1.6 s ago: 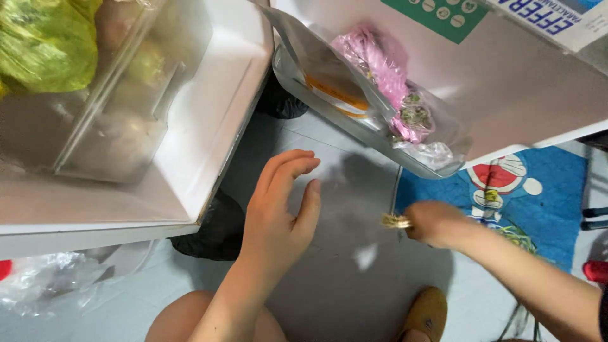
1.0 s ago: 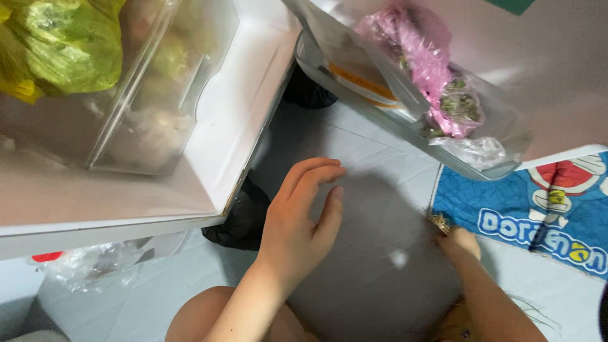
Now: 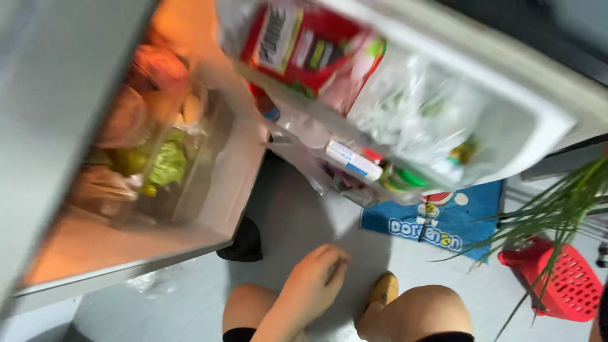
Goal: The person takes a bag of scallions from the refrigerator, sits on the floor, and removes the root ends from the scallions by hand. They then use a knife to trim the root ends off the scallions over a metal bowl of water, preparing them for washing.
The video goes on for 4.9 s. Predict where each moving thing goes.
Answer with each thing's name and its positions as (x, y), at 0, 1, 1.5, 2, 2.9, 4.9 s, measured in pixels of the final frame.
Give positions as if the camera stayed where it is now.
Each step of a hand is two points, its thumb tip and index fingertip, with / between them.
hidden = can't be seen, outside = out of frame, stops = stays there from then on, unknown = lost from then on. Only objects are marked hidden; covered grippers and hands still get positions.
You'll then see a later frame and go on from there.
bunch of scallions: (431, 246) (464, 296) outside hidden hidden outside
refrigerator door: (389, 114) (258, 173) (264, 142) (273, 89) hidden hidden
left hand: (343, 267)/(346, 260) (268, 289)/(238, 287) unknown

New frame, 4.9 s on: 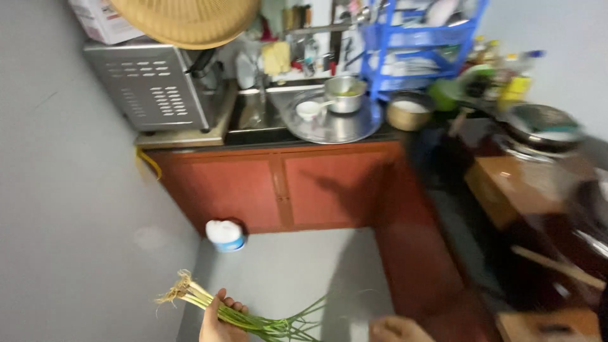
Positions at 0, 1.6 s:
bunch of scallions: (237, 315) (209, 266)
left hand: (212, 299)/(224, 293) (202, 260)/(206, 258)

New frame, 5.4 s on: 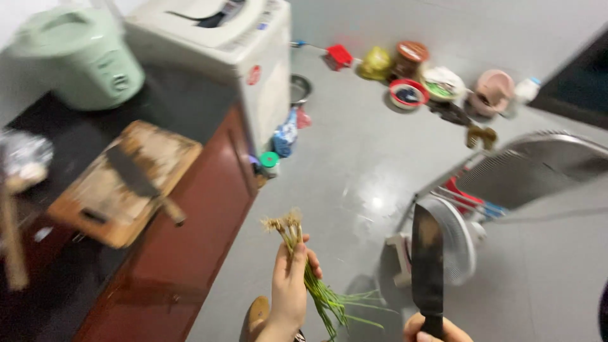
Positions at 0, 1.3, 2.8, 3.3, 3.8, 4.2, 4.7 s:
bunch of scallions: (312, 280) (339, 220) (340, 227) (339, 227) (337, 228) (339, 224) (326, 231)
black-handled kitchen knife: (428, 280) (365, 231) (353, 242) (352, 244) (351, 242) (355, 242) (362, 248)
left hand: (298, 246)/(310, 241) (347, 231)/(352, 237) (340, 238)/(341, 240) (339, 239)/(340, 242) (339, 239)/(341, 241) (335, 228)/(336, 230) (323, 236)/(321, 238)
right hand: (423, 339)/(417, 336) (357, 235)/(357, 234) (357, 243)/(349, 244) (355, 245)/(349, 241) (355, 244)/(349, 244) (359, 244)/(353, 247) (365, 247)/(360, 249)

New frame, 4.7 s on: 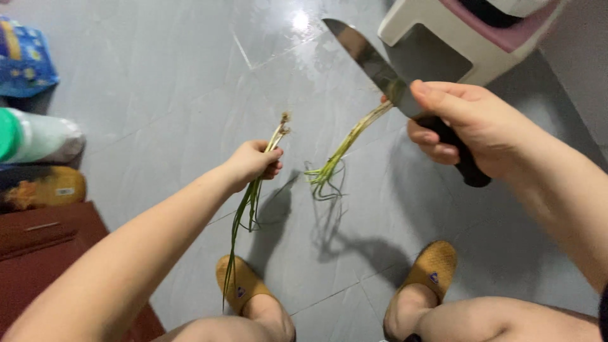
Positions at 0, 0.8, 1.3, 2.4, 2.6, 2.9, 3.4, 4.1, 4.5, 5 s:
bunch of scallions: (255, 185) (304, 176) stops
few pale scallion stalks: (342, 150) (350, 161) (320, 152) (308, 162) (309, 163) (309, 163) (298, 157) (304, 152) (306, 156) (313, 161)
black-handled kitchen knife: (405, 101) (398, 123) (383, 104) (365, 125) (363, 124) (366, 127) (363, 129) (348, 136) (344, 139) (342, 142)
left hand: (279, 149)/(279, 155) (294, 145)/(299, 139) (317, 160)/(328, 165) (301, 183)/(317, 180) (302, 184)/(317, 179) (301, 184)/(316, 180) (285, 173)/(299, 157) (300, 158)/(310, 156) (303, 163)/(312, 156) (308, 170)/(315, 159)
right hand: (415, 85)/(397, 109) (403, 109)/(397, 129) (398, 87)/(386, 121) (379, 109)/(366, 138) (377, 110)/(369, 137) (381, 108)/(370, 145) (373, 110)/(374, 145) (360, 119)/(351, 156) (358, 124)/(345, 151) (352, 128)/(345, 152)

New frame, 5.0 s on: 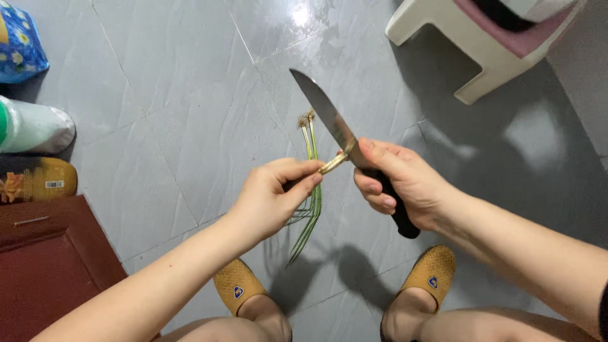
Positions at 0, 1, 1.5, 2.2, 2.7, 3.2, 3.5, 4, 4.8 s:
bunch of scallions: (314, 192) (314, 192) (314, 192) (308, 145) (445, 163) (391, 155) (298, 40) hidden hidden
few pale scallion stalks: (323, 170) (274, 170) (268, 160) hidden hidden hidden hidden hidden hidden
black-handled kitchen knife: (354, 152) (388, 125) (389, 130) (389, 130) (362, 106) (354, 110) (320, 115) hidden hidden
white electric fan: (518, 11) (518, 11) (518, 11) (518, 11) (518, 11) (518, 11) (518, 11) (518, 11) outside
left hand: (318, 178)/(324, 167) (285, 153)/(298, 158) (289, 150)/(283, 152) (296, 118)/(295, 123) (345, 108)/(369, 84) (350, 92)/(356, 83) (302, 81)/(309, 75) unknown
right hand: (366, 138)/(357, 162) (398, 106)/(374, 129) (398, 107)/(374, 130) (398, 108)/(373, 133) (371, 121)/(371, 92) (382, 113)/(393, 58) (443, 63)/(467, 72) unknown

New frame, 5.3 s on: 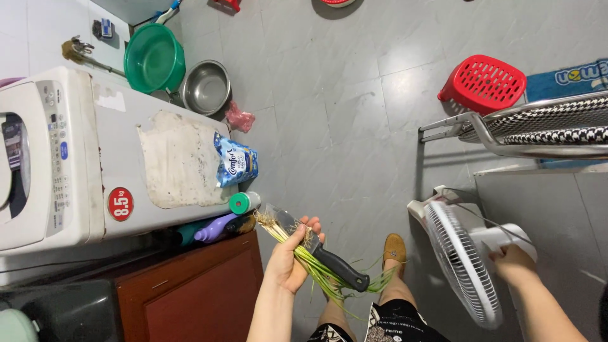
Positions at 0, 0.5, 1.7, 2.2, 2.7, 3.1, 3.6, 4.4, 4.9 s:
bunch of scallions: (311, 261) (310, 268) (273, 235) (170, 116) (131, 7) outside outside outside (218, 50)
black-handled kitchen knife: (318, 250) (317, 255) (277, 219) (170, 101) outside outside outside outside (211, 56)
white electric fan: (467, 256) (468, 236) (460, 232) hidden hidden hidden hidden hidden hidden
left hand: (301, 227)/(306, 221) (300, 234)/(305, 228) (256, 201)/(262, 195) (151, 88)/(156, 83) outside outside outside (115, 4)/(118, 9) (209, 57)/(214, 61)
right hand: (493, 254)/(493, 254) (499, 248)/(499, 258) (505, 226)/(517, 233) unknown

